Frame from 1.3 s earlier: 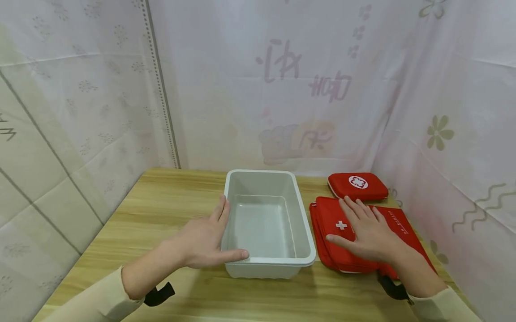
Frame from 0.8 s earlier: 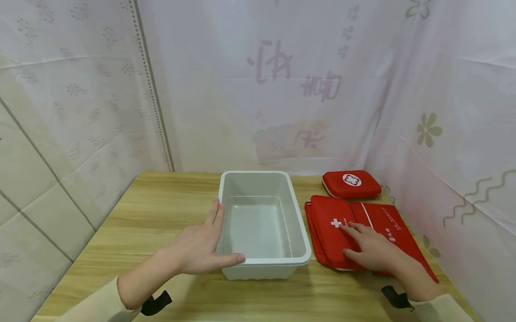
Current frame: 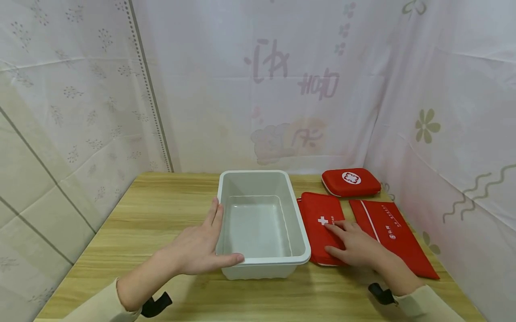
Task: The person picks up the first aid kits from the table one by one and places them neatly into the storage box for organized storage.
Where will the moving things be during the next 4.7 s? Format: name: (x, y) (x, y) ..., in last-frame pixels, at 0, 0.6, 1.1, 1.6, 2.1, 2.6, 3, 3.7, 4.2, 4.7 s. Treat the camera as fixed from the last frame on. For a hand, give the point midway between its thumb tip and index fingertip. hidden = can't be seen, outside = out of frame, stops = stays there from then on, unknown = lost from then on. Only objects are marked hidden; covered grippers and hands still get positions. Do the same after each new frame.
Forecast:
red first aid bag with white cross: (326, 227) (323, 232) (324, 236) (326, 237) (327, 237) (328, 237) (331, 233) (344, 222) (348, 205) (344, 180)
right hand: (335, 241) (332, 246) (333, 251) (344, 221) (342, 211) (339, 211) (342, 208) (359, 194) (367, 176) (368, 152)

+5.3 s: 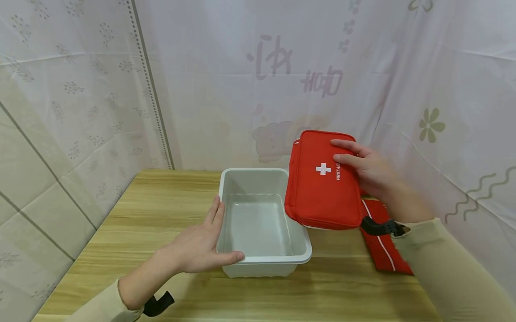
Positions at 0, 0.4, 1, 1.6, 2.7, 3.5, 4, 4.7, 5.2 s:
red first aid bag with white cross: (323, 178) (301, 178) (269, 186) (256, 208) (255, 226) stops
right hand: (342, 148) (316, 147) (281, 156) (263, 180) (272, 194) (300, 173) (345, 188) unknown

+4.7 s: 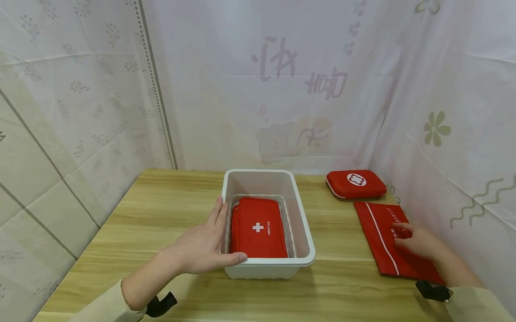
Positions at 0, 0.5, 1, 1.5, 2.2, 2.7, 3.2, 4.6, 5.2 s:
flat red pouch with white zipper: (388, 236) (385, 239) (364, 239) (344, 237) (334, 242) (335, 244) (334, 243) (347, 228) (352, 223)

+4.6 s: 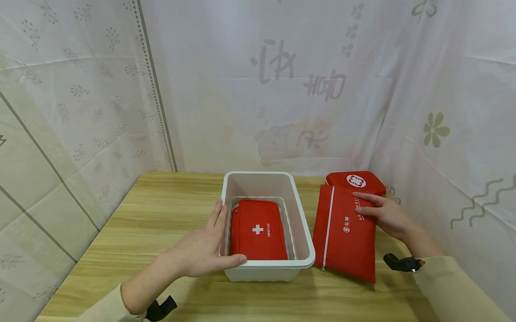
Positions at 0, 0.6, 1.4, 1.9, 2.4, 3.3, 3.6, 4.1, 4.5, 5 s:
flat red pouch with white zipper: (346, 230) (351, 225) (361, 209) (360, 200) (333, 195) (282, 198) (271, 205) (262, 215) (261, 217) (258, 222)
right hand: (365, 201) (373, 196) (389, 181) (388, 170) (359, 164) (299, 165) (286, 169) (274, 180) (272, 184) (274, 189)

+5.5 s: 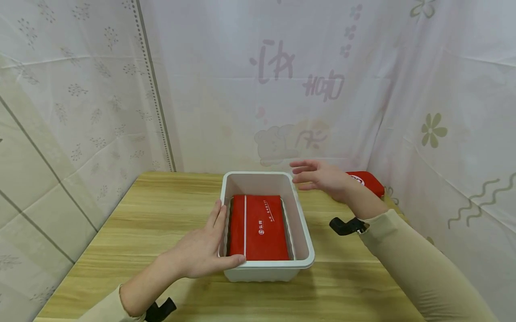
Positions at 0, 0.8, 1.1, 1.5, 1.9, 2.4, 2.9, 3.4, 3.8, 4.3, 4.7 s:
red hard first aid case with round emblem: (363, 182) (354, 184) (354, 184) (353, 184) (350, 186) (344, 196) (340, 208) (340, 221) (341, 230) (342, 236) (341, 237)
right hand: (303, 172) (347, 180) (350, 185) (349, 192) (350, 197) (353, 211) (354, 228) (357, 245) (358, 256) (358, 263) (359, 218)

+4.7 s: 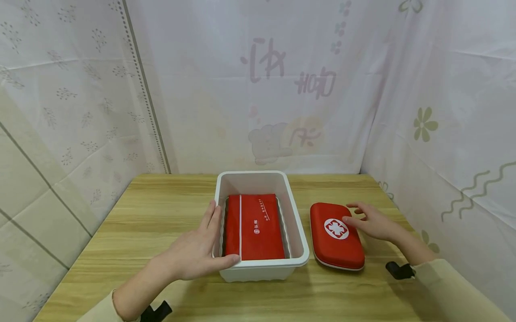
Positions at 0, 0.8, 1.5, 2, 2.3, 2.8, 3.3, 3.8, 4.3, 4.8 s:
red hard first aid case with round emblem: (336, 234) (337, 233) (338, 229) (345, 218) (344, 209) (322, 198) (292, 194) (262, 199) (252, 208) (249, 212)
right hand: (354, 215) (343, 209) (348, 199) (354, 186) (353, 176) (329, 164) (299, 159) (270, 164) (259, 172) (265, 177)

